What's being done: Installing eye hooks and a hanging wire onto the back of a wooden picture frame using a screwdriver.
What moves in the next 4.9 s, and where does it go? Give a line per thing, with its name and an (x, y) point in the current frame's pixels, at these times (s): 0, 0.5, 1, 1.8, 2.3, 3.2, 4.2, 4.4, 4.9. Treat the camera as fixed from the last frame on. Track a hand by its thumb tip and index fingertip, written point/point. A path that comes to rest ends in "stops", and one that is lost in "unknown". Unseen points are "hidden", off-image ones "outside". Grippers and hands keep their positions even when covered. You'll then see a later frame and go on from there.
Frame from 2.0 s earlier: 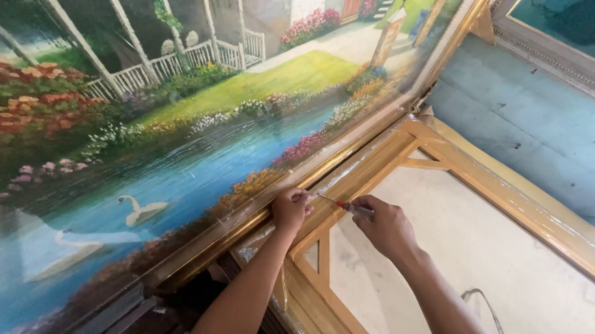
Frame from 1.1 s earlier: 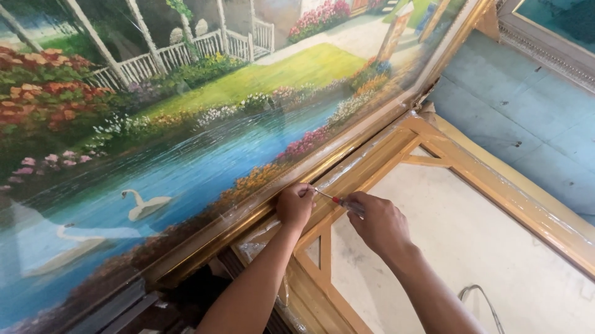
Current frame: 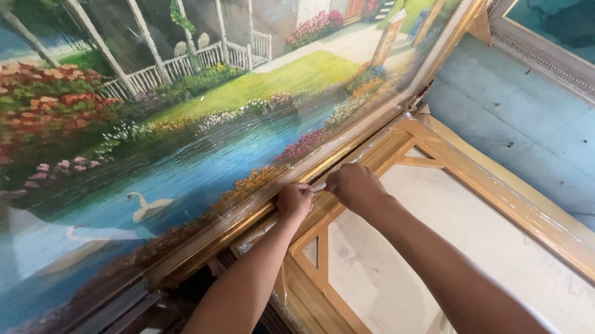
right hand: (332, 189)/(327, 188) (333, 184)/(331, 179) (343, 191)/(337, 186) (339, 191)/(335, 185) (341, 191)/(334, 190) (335, 190)/(339, 181) (330, 180)/(332, 183) (327, 174)/(349, 191) (330, 170)/(347, 174)

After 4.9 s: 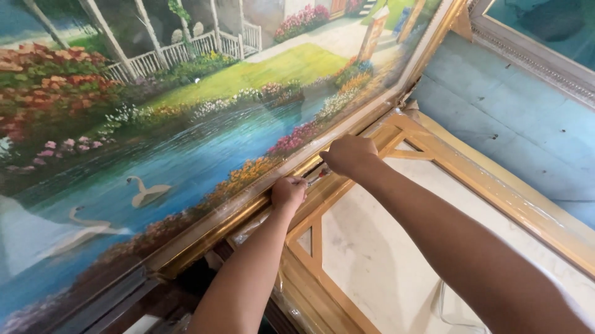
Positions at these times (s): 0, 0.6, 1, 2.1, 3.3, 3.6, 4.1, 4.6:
left hand: (308, 184)/(306, 182) (308, 185)/(306, 182) (308, 185)/(308, 183) (307, 187)/(306, 185) (306, 207)/(307, 190) stops
right hand: (321, 157)/(337, 161) (317, 160)/(330, 171) (316, 166)/(318, 165) (319, 172)/(313, 178) (334, 169)/(322, 169) (324, 161)/(331, 174) (328, 161)/(325, 160) (321, 170)/(317, 174)

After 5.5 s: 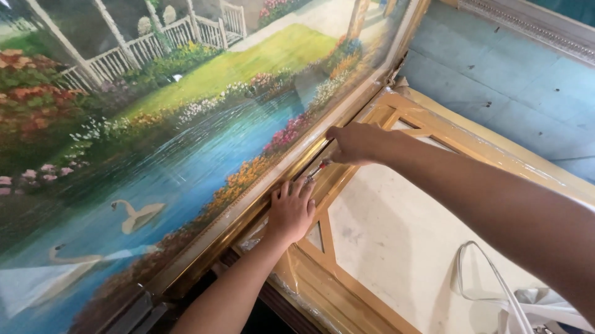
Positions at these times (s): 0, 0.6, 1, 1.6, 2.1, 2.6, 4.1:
right hand: (333, 156)/(328, 141) (331, 156)/(331, 136) (318, 146)/(327, 157) (321, 152)/(325, 153) (322, 161)/(319, 167) (337, 161)/(329, 167) (318, 143)/(324, 148)

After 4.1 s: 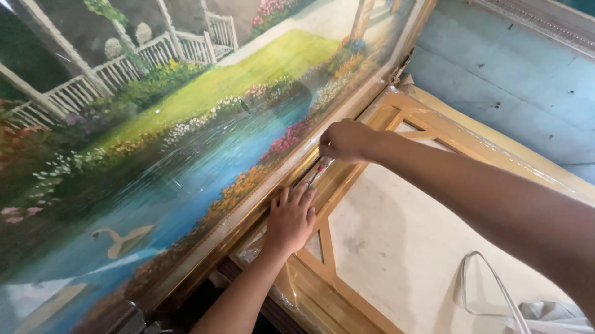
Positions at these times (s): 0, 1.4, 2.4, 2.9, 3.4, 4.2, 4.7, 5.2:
right hand: (316, 149)/(321, 153) (318, 163)/(319, 164) (344, 157)/(332, 169) (334, 170)/(327, 150) (325, 159)/(325, 158) (325, 166)/(330, 151) (329, 161)/(329, 160) (332, 173)/(324, 174)

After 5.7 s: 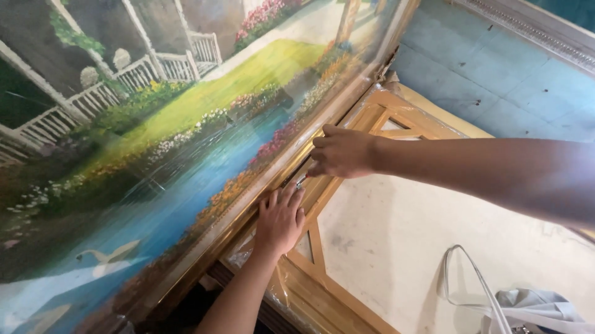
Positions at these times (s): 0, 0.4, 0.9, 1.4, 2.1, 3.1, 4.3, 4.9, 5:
right hand: (330, 165)/(318, 172) (311, 161)/(320, 169) (312, 159)/(310, 157) (325, 178)/(317, 183) (323, 178)/(315, 180) (323, 169)/(327, 158) (313, 169)/(309, 165) (314, 166)/(310, 165) (313, 161)/(314, 162)

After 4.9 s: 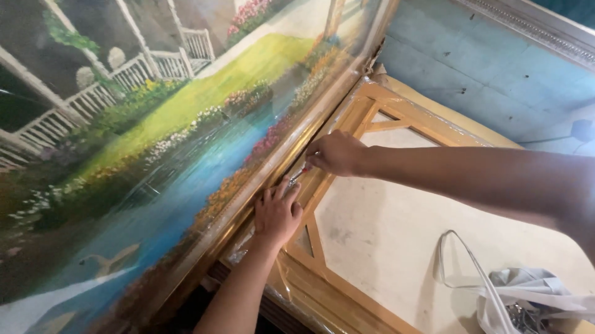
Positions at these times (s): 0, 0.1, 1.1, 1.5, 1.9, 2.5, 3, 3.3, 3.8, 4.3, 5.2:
screwdriver with red collar: (306, 169) (309, 167) (307, 168) (316, 166) (346, 217) (435, 287) (429, 294) stops
white plastic bag of supplies: (530, 302) (530, 302) (530, 302) (530, 302) (530, 302) (530, 302) outside outside outside outside outside
silver hanging wire: (462, 253) (462, 253) (462, 253) (462, 253) (462, 253) (462, 253) (462, 253) (462, 253) (462, 253) (581, 316) outside
left hand: (296, 206)/(298, 186) (296, 204)/(298, 185) (297, 205)/(299, 186) (295, 203)/(297, 185) (299, 201)/(290, 177) (304, 210)/(303, 191) outside outside outside outside outside
right hand: (310, 160)/(307, 160) (309, 156)/(311, 156) (322, 163)/(312, 165) (315, 158)/(319, 156) (357, 224)/(342, 223) (446, 312)/(446, 293) outside outside outside outside outside

